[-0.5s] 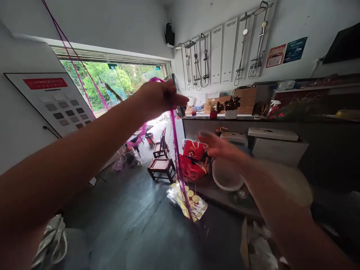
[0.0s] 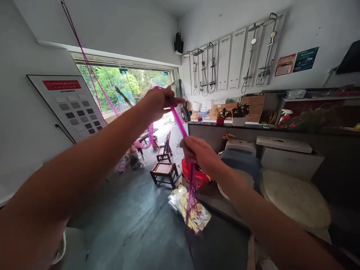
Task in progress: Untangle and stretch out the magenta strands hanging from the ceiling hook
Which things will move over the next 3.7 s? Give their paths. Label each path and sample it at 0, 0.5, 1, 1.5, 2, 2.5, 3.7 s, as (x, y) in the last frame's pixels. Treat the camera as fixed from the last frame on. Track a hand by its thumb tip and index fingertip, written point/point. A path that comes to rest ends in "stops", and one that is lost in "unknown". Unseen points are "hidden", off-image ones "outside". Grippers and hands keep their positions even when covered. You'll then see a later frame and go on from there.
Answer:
bundle of magenta strands: (180, 126) (173, 157) (173, 179) (207, 174) (205, 170) (206, 170) (199, 159)
left hand: (172, 95)/(172, 95) (161, 139)/(160, 140) (199, 225)/(223, 231) (218, 170)/(229, 182) (197, 130)/(198, 140) (200, 130)/(200, 143) (201, 136)/(208, 152)
right hand: (185, 141)/(183, 151) (219, 205)/(218, 215) (216, 222)/(221, 235) (268, 236)/(260, 225) (222, 213)/(216, 222) (210, 190)/(201, 187) (203, 176)/(199, 184)

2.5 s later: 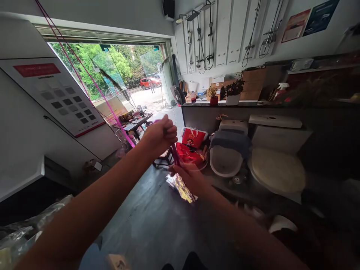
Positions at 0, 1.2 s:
bundle of magenta strands: (174, 154) (166, 144)
left hand: (167, 114)/(162, 128) (166, 121)/(172, 136)
right hand: (181, 171)/(175, 169) (172, 159)/(170, 167)

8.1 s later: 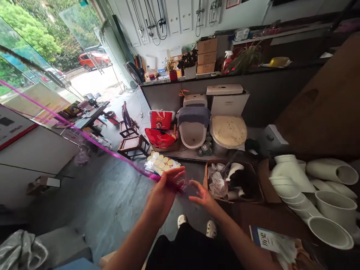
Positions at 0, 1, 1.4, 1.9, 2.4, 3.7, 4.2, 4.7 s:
bundle of magenta strands: (153, 177) (145, 165) (144, 163) (139, 157) (132, 150) (128, 147) (116, 149) (108, 149)
left hand: (166, 171)/(177, 170) (163, 156)/(177, 154) (159, 158)/(169, 156) (151, 151)/(163, 151) (146, 143)/(161, 145) (88, 107)/(118, 106) (84, 108)/(107, 109) (73, 104)/(99, 107)
right hand: (191, 197)/(189, 184) (168, 170)/(167, 176) (198, 170)/(196, 170) (206, 160)/(203, 169) (221, 166)/(219, 161) (153, 180)/(155, 171) (165, 165)/(162, 164) (143, 198)/(149, 167)

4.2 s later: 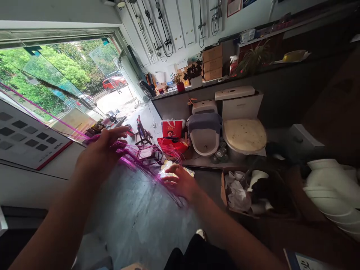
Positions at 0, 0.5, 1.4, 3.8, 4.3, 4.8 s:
left hand: (108, 129)/(124, 129) (100, 128)/(118, 128) (112, 141)/(122, 138) (106, 114)/(110, 115) (102, 103)/(108, 106) (92, 95)/(101, 103)
right hand: (176, 174)/(173, 174) (157, 207)/(162, 176) (216, 188)/(219, 196) (262, 225)/(261, 218) (167, 182)/(168, 186) (187, 209)/(178, 197)

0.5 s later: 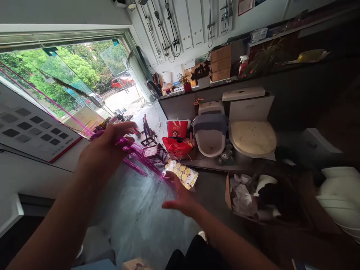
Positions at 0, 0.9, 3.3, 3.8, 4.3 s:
bundle of magenta strands: (135, 157) (141, 159) (139, 153) (138, 154) (142, 152)
left hand: (113, 124)/(130, 125) (121, 137)/(131, 135) (118, 111)/(122, 112) (115, 100)/(122, 103) (107, 93)/(116, 100)
right hand: (162, 203)/(168, 174) (223, 187)/(226, 196) (269, 230)/(267, 223) (172, 180)/(172, 184) (191, 208)/(182, 195)

